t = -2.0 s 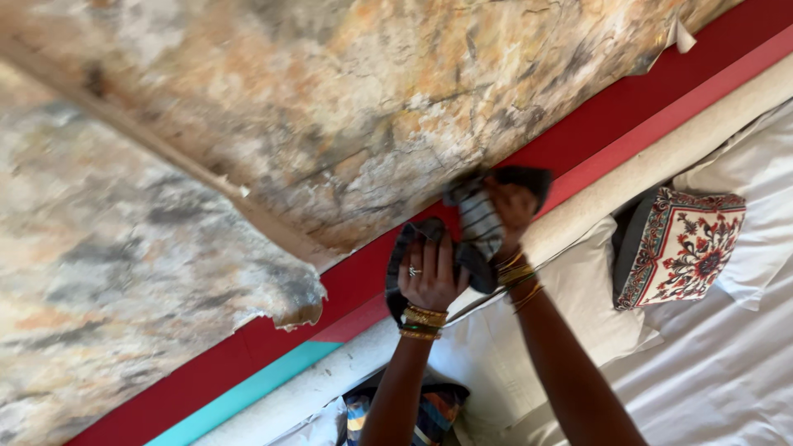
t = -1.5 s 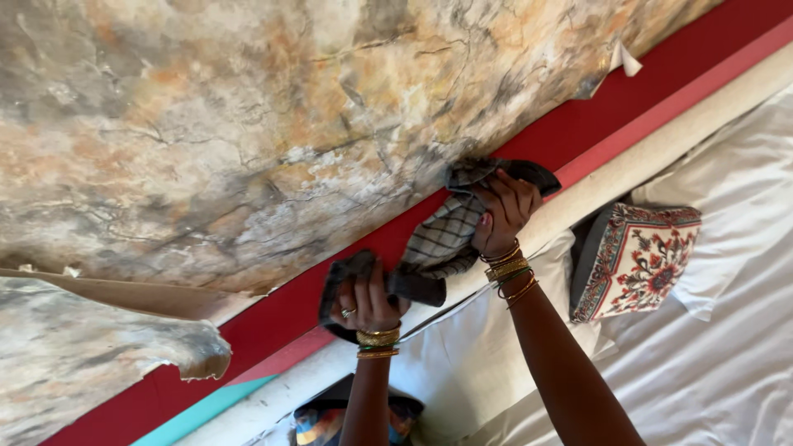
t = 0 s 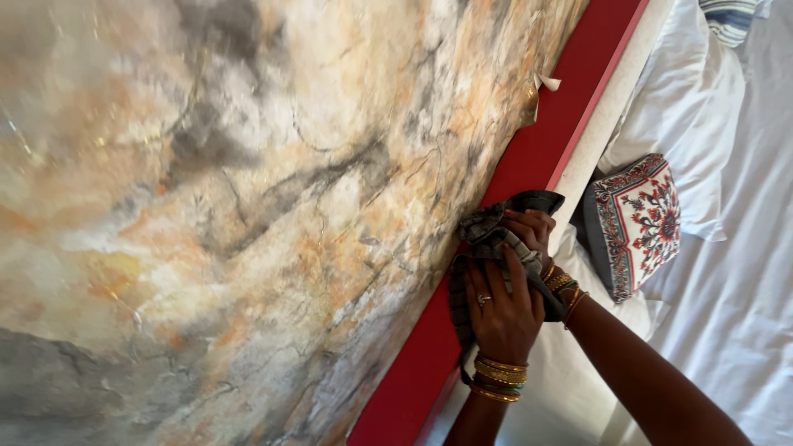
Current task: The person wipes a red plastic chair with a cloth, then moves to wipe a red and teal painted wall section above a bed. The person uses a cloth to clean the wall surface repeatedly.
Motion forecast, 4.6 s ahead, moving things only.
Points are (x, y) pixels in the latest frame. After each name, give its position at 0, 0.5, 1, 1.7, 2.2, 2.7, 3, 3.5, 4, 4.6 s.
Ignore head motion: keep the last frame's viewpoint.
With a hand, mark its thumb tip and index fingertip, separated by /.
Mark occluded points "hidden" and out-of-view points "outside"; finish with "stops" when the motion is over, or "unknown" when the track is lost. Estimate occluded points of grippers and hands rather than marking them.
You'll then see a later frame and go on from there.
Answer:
dark checkered cloth: (498, 248) (545, 201) (552, 203) (538, 255) (504, 332) (509, 287) (557, 207) (573, 186) (577, 183) (579, 190)
left hand: (529, 279)/(506, 245) (587, 228)/(554, 192) (613, 209)/(563, 186) (565, 281)/(526, 264) (525, 385)/(485, 359) (537, 323)/(507, 296) (585, 233)/(548, 210) (619, 179)/(572, 170) (610, 204)/(584, 157) (564, 226)/(584, 161)
right hand: (493, 240)/(501, 228) (541, 196)/(550, 180) (552, 195)/(554, 179) (527, 241)/(527, 221) (482, 318)/(490, 292) (496, 276)/(497, 252) (539, 198)/(542, 172) (563, 191)/(560, 169) (554, 196)/(551, 173) (555, 184)/(564, 158)

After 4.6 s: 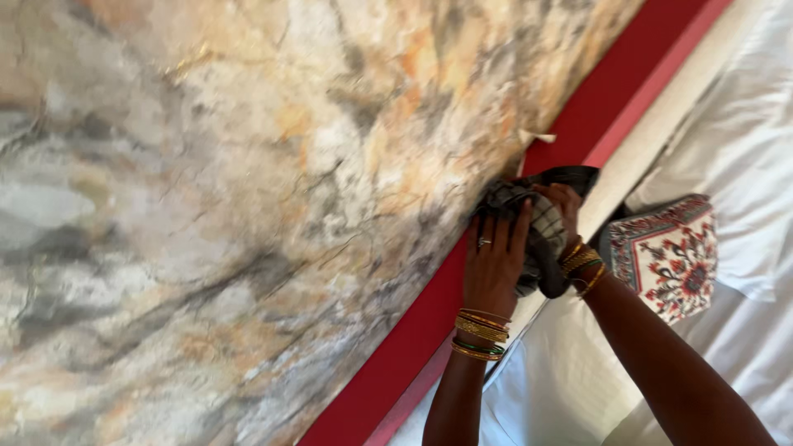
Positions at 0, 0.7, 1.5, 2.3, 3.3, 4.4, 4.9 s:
dark checkered cloth: (535, 223) (535, 201) (511, 238) (550, 181) (499, 276) (552, 228) (455, 353)
left hand: (505, 257)/(525, 200) (513, 230)/(522, 183) (517, 255)/(490, 229) (560, 197)/(534, 172) (482, 293)/(477, 267) (522, 243)/(530, 210) (439, 375)/(416, 362)
right hand: (525, 210)/(537, 186) (521, 186)/(521, 163) (517, 232)/(502, 216) (551, 166)/(542, 149) (497, 271)/(504, 246) (528, 220)/(538, 197) (459, 379)/(459, 332)

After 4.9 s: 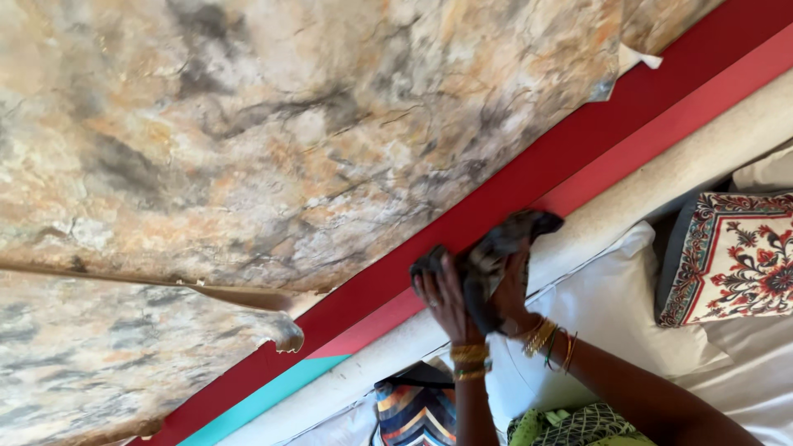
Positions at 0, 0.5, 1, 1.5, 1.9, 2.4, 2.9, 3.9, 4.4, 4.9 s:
dark checkered cloth: (486, 260) (510, 227) (607, 177) (598, 183) (495, 251) (532, 224) (611, 164) (495, 248) (468, 275) (588, 194)
left hand: (465, 274)/(448, 255) (503, 242)/(491, 222) (584, 190)/(581, 151) (578, 198)/(568, 163) (485, 256)/(467, 235) (524, 251)/(501, 233) (610, 180)/(572, 147) (486, 257)/(461, 243) (468, 272)/(446, 269) (570, 230)/(563, 206)
right hand: (479, 280)/(496, 242) (510, 225)/(513, 185) (601, 173)/(611, 125) (608, 166)/(603, 138) (488, 252)/(478, 219) (542, 224)/(537, 178) (640, 137)/(644, 98) (504, 235)/(489, 206) (471, 279)/(463, 261) (586, 172)/(607, 146)

